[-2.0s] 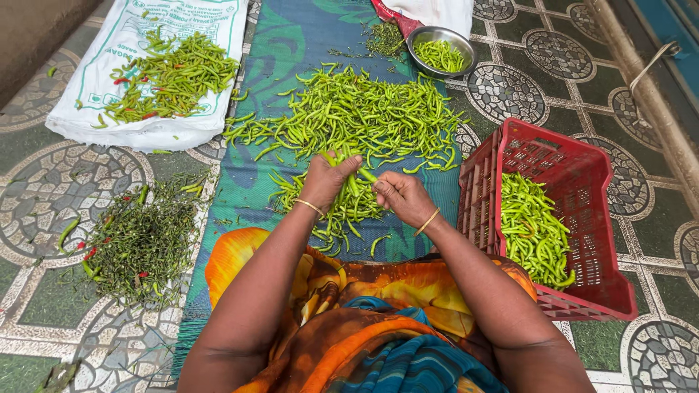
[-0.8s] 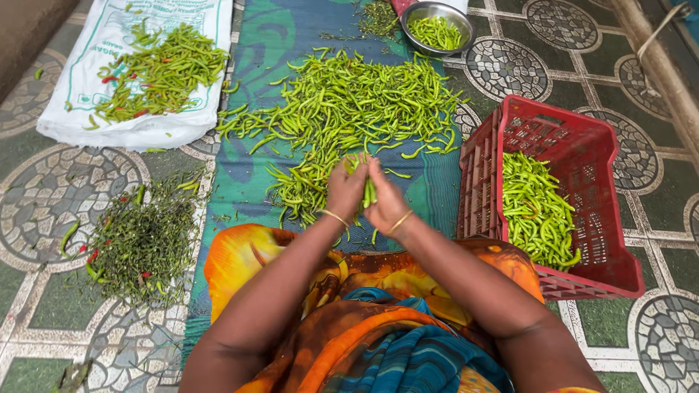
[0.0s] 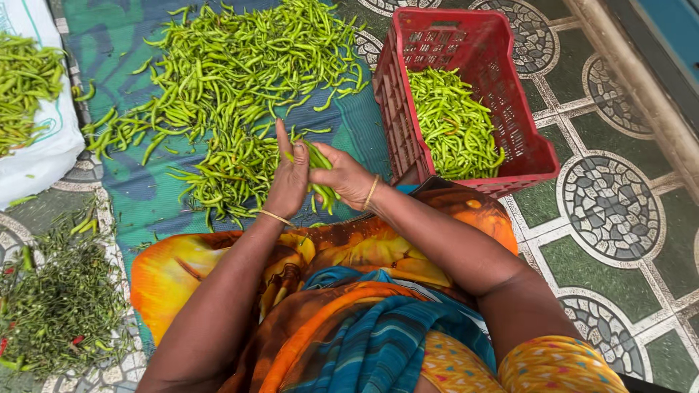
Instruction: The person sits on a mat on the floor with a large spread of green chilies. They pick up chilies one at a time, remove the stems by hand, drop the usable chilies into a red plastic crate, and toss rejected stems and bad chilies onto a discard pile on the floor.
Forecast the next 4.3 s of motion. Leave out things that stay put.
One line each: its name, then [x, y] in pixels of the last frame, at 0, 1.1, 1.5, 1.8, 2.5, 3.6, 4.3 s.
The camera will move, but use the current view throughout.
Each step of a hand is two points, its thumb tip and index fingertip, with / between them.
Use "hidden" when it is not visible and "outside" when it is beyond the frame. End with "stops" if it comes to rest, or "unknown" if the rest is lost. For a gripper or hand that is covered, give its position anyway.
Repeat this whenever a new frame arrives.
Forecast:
bunch of green chilies: hidden hidden hidden hidden hidden [265, 179] [233, 155]
left hand: [299, 146]/[274, 123] [286, 177]/[280, 155] [214, 209]/[212, 186] [200, 208]/[177, 182] [224, 266]/[203, 233] [199, 282]/[184, 246] [227, 203]/[220, 184]
right hand: [304, 175]/[294, 155] [381, 147]/[381, 128] [302, 139]/[294, 121] [304, 197]/[309, 197] [293, 198]/[300, 177] [254, 187]/[271, 173] [227, 160]/[214, 142]

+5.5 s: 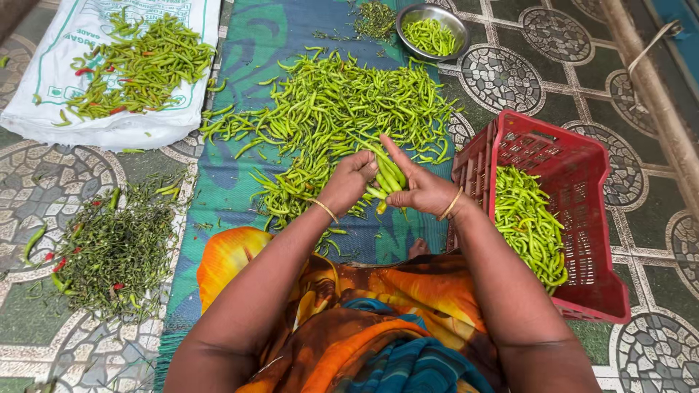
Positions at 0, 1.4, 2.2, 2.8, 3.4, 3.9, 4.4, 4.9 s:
bunch of green chilies: [386, 175] [399, 198] [403, 180] [408, 164] [427, 155] [381, 163] [380, 175] [397, 164]
left hand: [379, 163]/[382, 173] [389, 188]/[388, 198] [380, 176]/[371, 191] [386, 193]/[386, 200] [385, 234]/[389, 236] [385, 174]/[379, 152] [371, 172]/[370, 176] [383, 206]/[380, 163]
right hand: [388, 204]/[383, 136] [404, 223]/[380, 167] [407, 212]/[388, 146] [401, 179]/[402, 133] [419, 166]/[409, 130] [380, 194]/[385, 138] [381, 203]/[380, 149] [391, 185]/[396, 136]

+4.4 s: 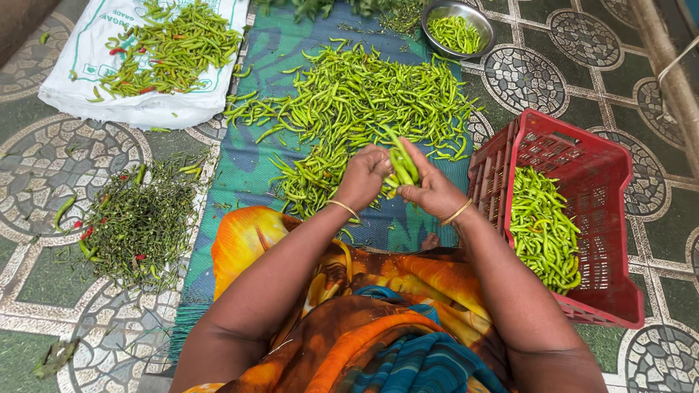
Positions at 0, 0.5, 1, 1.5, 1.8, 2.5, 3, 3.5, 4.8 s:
bunch of green chilies: [401, 166] [418, 156] [383, 178] [374, 170] [375, 169] [377, 175] [373, 160] [380, 169] [370, 159]
left hand: [392, 162]/[390, 166] [402, 196]/[400, 155] [389, 154]/[395, 160] [388, 155]/[383, 154] [390, 154]/[385, 153] [389, 152]/[389, 157] [384, 144]/[382, 147] [389, 147]/[392, 151] [361, 133]/[367, 138]
right hand: [400, 193]/[402, 140] [411, 176]/[419, 129] [397, 184]/[393, 150] [402, 167]/[400, 159] [410, 161]/[407, 166] [415, 170]/[415, 188] [412, 172]/[403, 176] [409, 179]/[406, 176] [379, 187]/[376, 193]

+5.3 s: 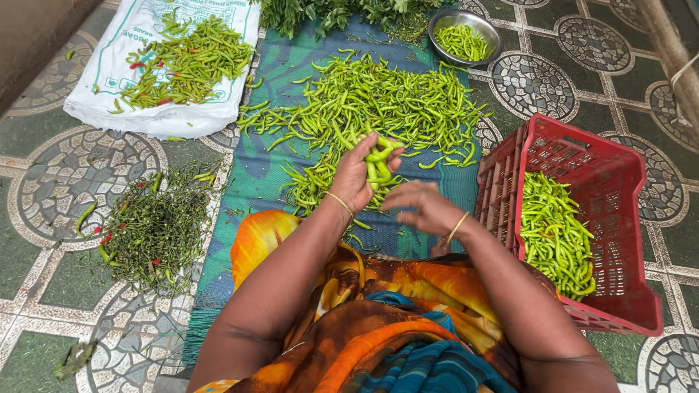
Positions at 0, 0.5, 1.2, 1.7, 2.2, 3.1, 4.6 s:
bunch of green chilies: [376, 162] [381, 166] [388, 172] [396, 185] [463, 177] hidden hidden
left hand: [371, 136]/[382, 140] [367, 142]/[377, 147] [389, 146]/[401, 146] [395, 161]/[383, 136] [419, 190]/[413, 145] [357, 169]/[358, 147] [335, 157]/[336, 150]
right hand: [394, 221]/[388, 210] [383, 195]/[391, 196] [448, 146]/[429, 165] [401, 179]/[391, 162] [456, 187]/[458, 161] [395, 191]/[398, 176] [401, 178]/[399, 159]

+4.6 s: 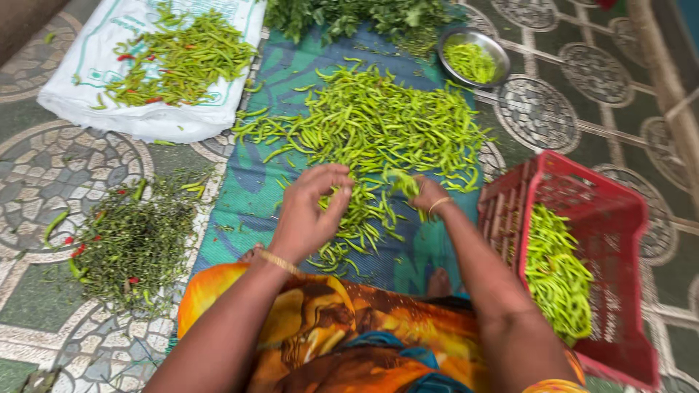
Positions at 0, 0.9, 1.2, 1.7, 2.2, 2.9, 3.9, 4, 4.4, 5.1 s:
bunch of green chilies: [405, 186] [437, 228] [449, 227] [447, 222] [442, 219] [432, 251] [427, 236] [428, 235] [428, 235] [436, 217]
left hand: [346, 192]/[348, 183] [415, 207]/[420, 199] [419, 212]/[419, 210] [428, 215]/[433, 210] [425, 210]/[426, 206] [438, 229]/[433, 224] [429, 212]/[426, 217] [435, 214]/[431, 217] [435, 213]/[430, 223] [429, 202]/[435, 189]
right hand: [403, 202]/[402, 181] [450, 253]/[441, 230] [450, 239]/[444, 228] [438, 230]/[434, 210] [431, 236]/[426, 208] [410, 252]/[410, 235] [415, 251]/[411, 231] [413, 250]/[411, 235] [415, 250]/[414, 238] [430, 222]/[423, 201]

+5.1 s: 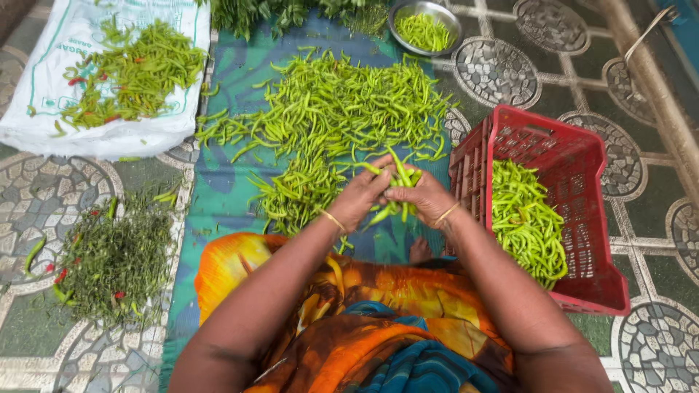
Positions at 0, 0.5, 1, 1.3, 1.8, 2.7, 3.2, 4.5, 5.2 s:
bunch of green chilies: [396, 186] [387, 182] [382, 176] [395, 169] [379, 177] [334, 146] [276, 181] [397, 171] [361, 179]
left hand: [387, 172]/[394, 159] [371, 163]/[381, 161] [344, 149]/[345, 149] [373, 163]/[369, 162] [368, 190]/[363, 179] [192, 147]/[210, 149] [266, 164]/[290, 166] [385, 202]/[382, 208] [330, 153]/[363, 161]
right hand: [390, 191]/[382, 173] [379, 184]/[382, 175] [387, 179]/[388, 176] [394, 178]/[393, 174] [376, 183]/[373, 176] [317, 142]/[320, 141] [270, 186]/[272, 181] [393, 146]/[392, 159] [354, 189]/[351, 178]

